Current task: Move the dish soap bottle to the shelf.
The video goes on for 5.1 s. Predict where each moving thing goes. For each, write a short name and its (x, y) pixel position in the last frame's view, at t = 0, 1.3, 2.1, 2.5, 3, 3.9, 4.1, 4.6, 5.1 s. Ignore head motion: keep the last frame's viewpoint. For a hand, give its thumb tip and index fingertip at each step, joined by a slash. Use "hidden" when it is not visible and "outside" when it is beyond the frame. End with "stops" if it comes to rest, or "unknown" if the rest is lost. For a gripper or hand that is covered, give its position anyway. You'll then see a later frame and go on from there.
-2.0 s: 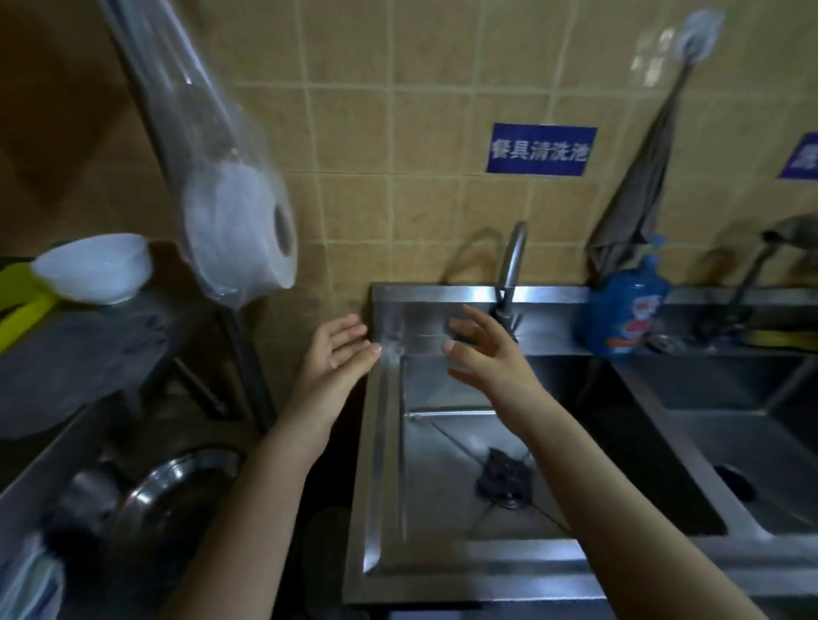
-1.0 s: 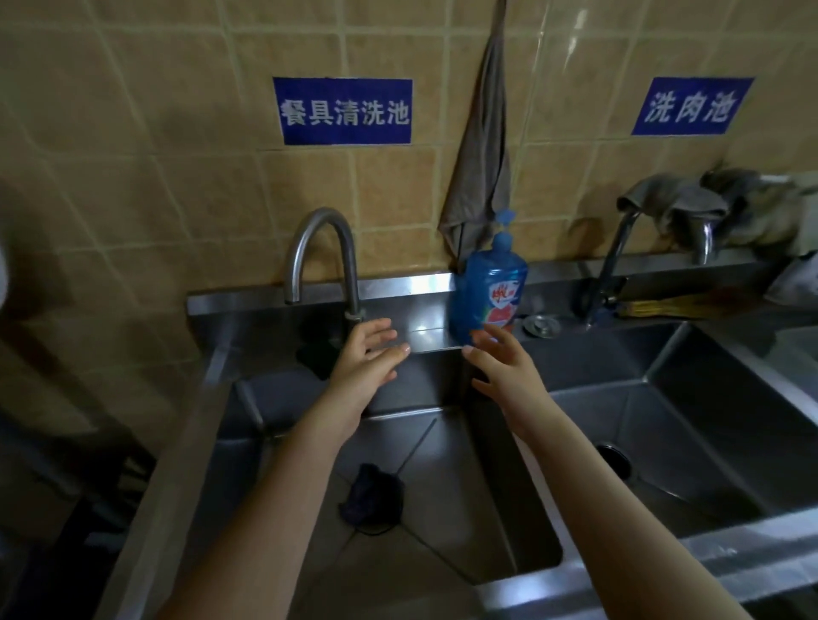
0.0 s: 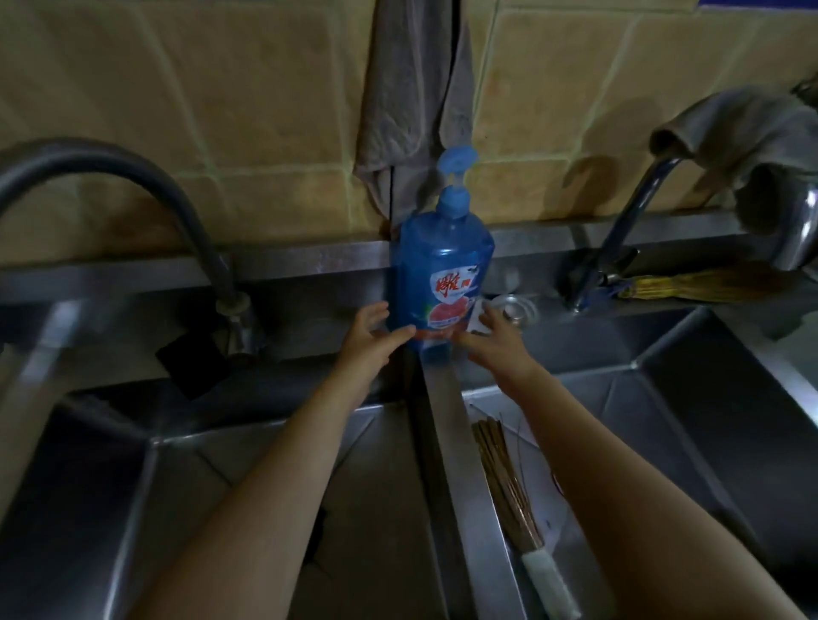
blue dish soap pump bottle: (441, 272) (426, 297) (200, 326) hidden hidden hidden hidden hidden hidden
left hand: (414, 324)/(389, 298) (437, 351)/(395, 310) (271, 470)/(140, 366) unknown
right hand: (445, 333)/(477, 302) (434, 369)/(440, 321) (276, 475)/(271, 353) unknown

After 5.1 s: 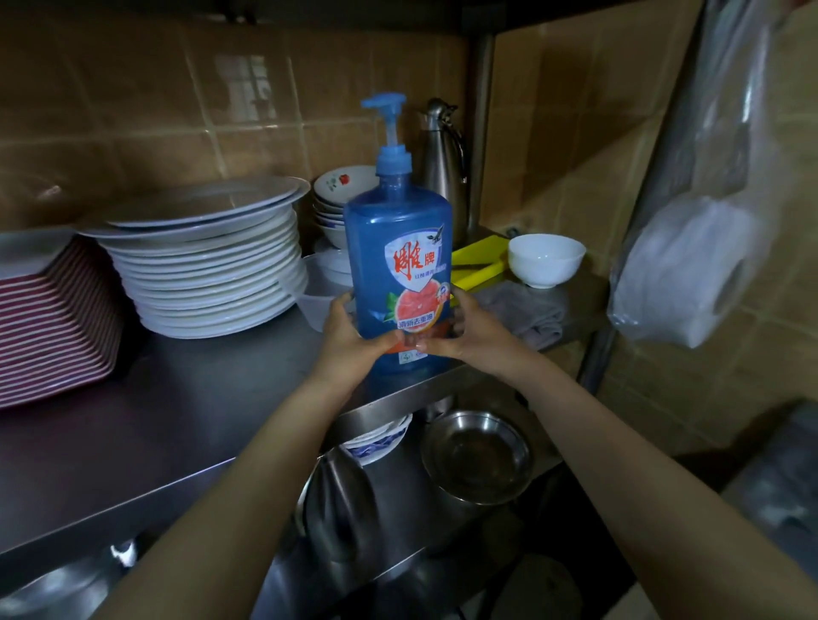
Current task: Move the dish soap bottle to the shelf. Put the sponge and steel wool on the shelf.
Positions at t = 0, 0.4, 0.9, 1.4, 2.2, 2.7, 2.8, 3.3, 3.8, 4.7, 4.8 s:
left hand: (409, 332)/(366, 291) (393, 328)/(365, 297) (640, 378)/(642, 336) outside outside outside outside outside outside outside outside
right hand: (410, 347)/(432, 289) (487, 353)/(511, 310) outside unknown

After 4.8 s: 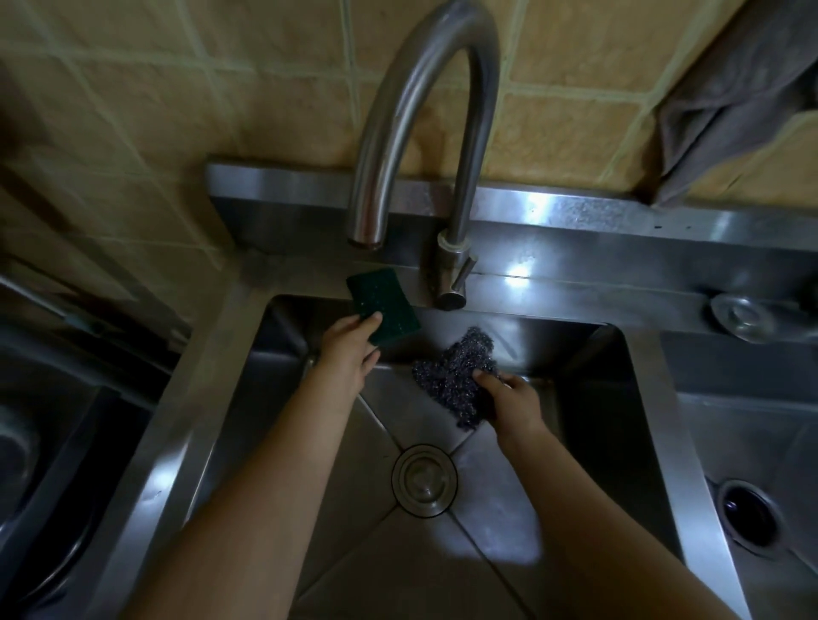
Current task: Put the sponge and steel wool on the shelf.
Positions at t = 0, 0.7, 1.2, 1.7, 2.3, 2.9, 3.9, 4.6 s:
green scouring sponge: (383, 304) (292, 385) outside hidden hidden hidden hidden hidden
steel wool scrubber: (458, 376) (449, 369) (459, 433) (117, 538) hidden hidden hidden hidden
left hand: (381, 315)/(375, 315) (291, 400)/(286, 394) outside unknown
right hand: (471, 377)/(479, 378) (480, 368)/(479, 368) (503, 438)/(494, 421) (120, 580)/(172, 495) unknown

